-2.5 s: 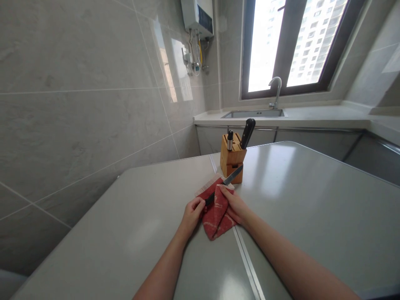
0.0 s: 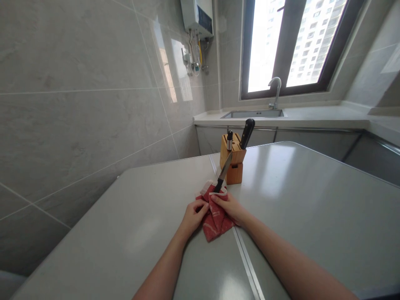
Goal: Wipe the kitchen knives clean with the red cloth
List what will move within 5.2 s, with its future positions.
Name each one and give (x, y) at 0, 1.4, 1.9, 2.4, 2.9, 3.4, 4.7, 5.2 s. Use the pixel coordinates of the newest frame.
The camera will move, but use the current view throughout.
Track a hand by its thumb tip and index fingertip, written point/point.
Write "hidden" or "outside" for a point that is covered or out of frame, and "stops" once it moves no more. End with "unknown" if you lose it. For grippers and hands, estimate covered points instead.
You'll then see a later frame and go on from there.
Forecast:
small black-handled knife: (221, 180) (220, 181) (220, 181) (221, 180) (221, 180) (221, 182) (220, 187) (216, 190)
left hand: (210, 204)/(211, 211) (210, 204)/(211, 210) (211, 204)/(211, 211) (210, 204)/(211, 210) (210, 204)/(211, 210) (210, 205)/(210, 210) (202, 198)/(203, 203) (200, 197)/(201, 200)

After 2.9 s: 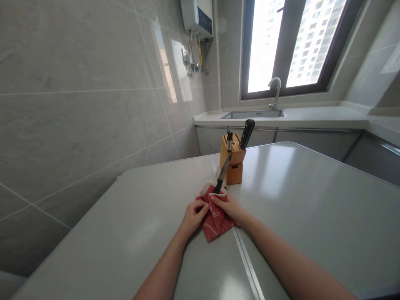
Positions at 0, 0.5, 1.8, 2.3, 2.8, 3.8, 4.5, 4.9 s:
small black-handled knife: (221, 180) (221, 182) (220, 188) (217, 190) (215, 192) (211, 192) (206, 192) (203, 192)
left hand: (210, 205)/(211, 211) (210, 205)/(210, 211) (202, 198)/(203, 203) (201, 198)/(201, 201) (204, 199)/(202, 203) (198, 197)/(195, 202) (192, 195)/(189, 200) (188, 194)/(186, 198)
right hand: (212, 198)/(207, 193) (211, 201)/(207, 195) (217, 192)/(213, 191) (218, 191)/(213, 190) (217, 191)/(213, 190) (221, 186)/(219, 187) (223, 185)/(222, 185) (223, 184)/(222, 184)

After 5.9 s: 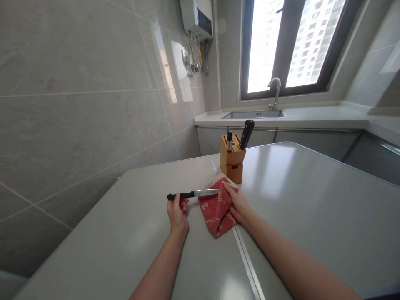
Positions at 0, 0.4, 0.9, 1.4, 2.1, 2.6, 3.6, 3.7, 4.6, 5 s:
small black-handled knife: (194, 193) (191, 191) (197, 189) (201, 187) (215, 194) (217, 191) (217, 193) (216, 194) (211, 194) (192, 186)
left hand: (180, 193)/(180, 197) (177, 194)/(179, 198) (184, 193)/(186, 195) (189, 194)/(188, 196) (207, 203)/(205, 204) (211, 206)/(208, 205) (209, 205)/(206, 204) (209, 204)/(207, 204) (200, 200)/(200, 205) (173, 182)/(174, 186)
right hand: (225, 184)/(223, 184) (225, 184)/(223, 184) (222, 185)/(220, 183) (222, 187)/(219, 184) (221, 188)/(219, 187) (214, 195)/(212, 193) (216, 194)/(213, 192) (216, 194)/(213, 192) (222, 187)/(218, 188) (226, 183)/(224, 184)

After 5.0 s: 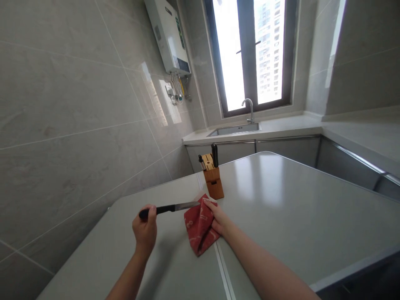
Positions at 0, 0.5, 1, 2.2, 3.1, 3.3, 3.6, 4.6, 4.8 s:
small black-handled knife: (172, 208) (175, 140) (206, 145) (205, 153) stops
black-handled cleaver: (216, 157) (216, 157) (216, 157) (216, 157) (216, 157) (216, 157) (216, 157) (208, 144) (204, 137)
left hand: (154, 206)/(155, 210) (164, 130)/(162, 138) (206, 130)/(201, 136) (209, 148)/(202, 149) (212, 153)/(207, 144) (216, 160)/(214, 145) (221, 157)/(214, 149) (207, 126)/(204, 117) (198, 114)/(194, 104)

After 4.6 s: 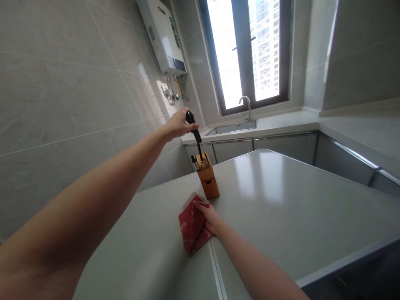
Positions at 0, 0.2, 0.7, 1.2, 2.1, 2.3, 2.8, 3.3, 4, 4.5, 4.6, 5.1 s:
black-handled cleaver: (199, 144) (194, 137) (149, 115) (136, 189) (165, 217) (169, 217) (178, 223) (190, 210) (188, 209) (188, 209) (190, 208) (192, 208)
red patterned cloth: (195, 225) (194, 225) (195, 226) (193, 226) (191, 230) (192, 231) (192, 236) (191, 236) (181, 242) (174, 248) stops
left hand: (197, 127)/(194, 118) (187, 115)/(183, 105) (113, 102)/(103, 104) (110, 197)/(100, 204) (135, 233)/(129, 232) (140, 235)/(136, 231) (158, 253)/(159, 242) (170, 235)/(170, 237) (169, 235)/(167, 239) (168, 233)/(166, 238) (169, 233)/(166, 238) (168, 231)/(167, 235)
right hand: (196, 203)/(194, 203) (196, 203)/(195, 203) (196, 203)/(195, 203) (196, 204)/(194, 203) (197, 202)/(196, 206) (196, 203)/(195, 207) (193, 208)/(195, 211) (192, 210)/(191, 212) (174, 228)/(177, 218) (170, 229)/(171, 220) (172, 228)/(173, 222) (173, 225)/(175, 220)

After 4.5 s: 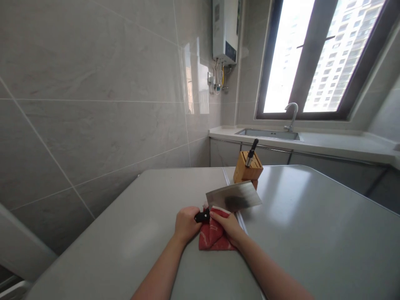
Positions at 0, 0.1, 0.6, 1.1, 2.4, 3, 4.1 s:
black-handled cleaver: (227, 201) (228, 201) (230, 201) (229, 200) (223, 199) (218, 199) (218, 199)
red patterned cloth: (214, 233) (215, 233) (214, 233) (214, 232) hidden (221, 224) (221, 224)
left hand: (202, 217)/(198, 220) (202, 217)/(199, 221) (202, 215)/(200, 218) (203, 215)/(200, 219) (195, 210)/(197, 209) (191, 207)/(193, 204) (200, 211)/(194, 208)

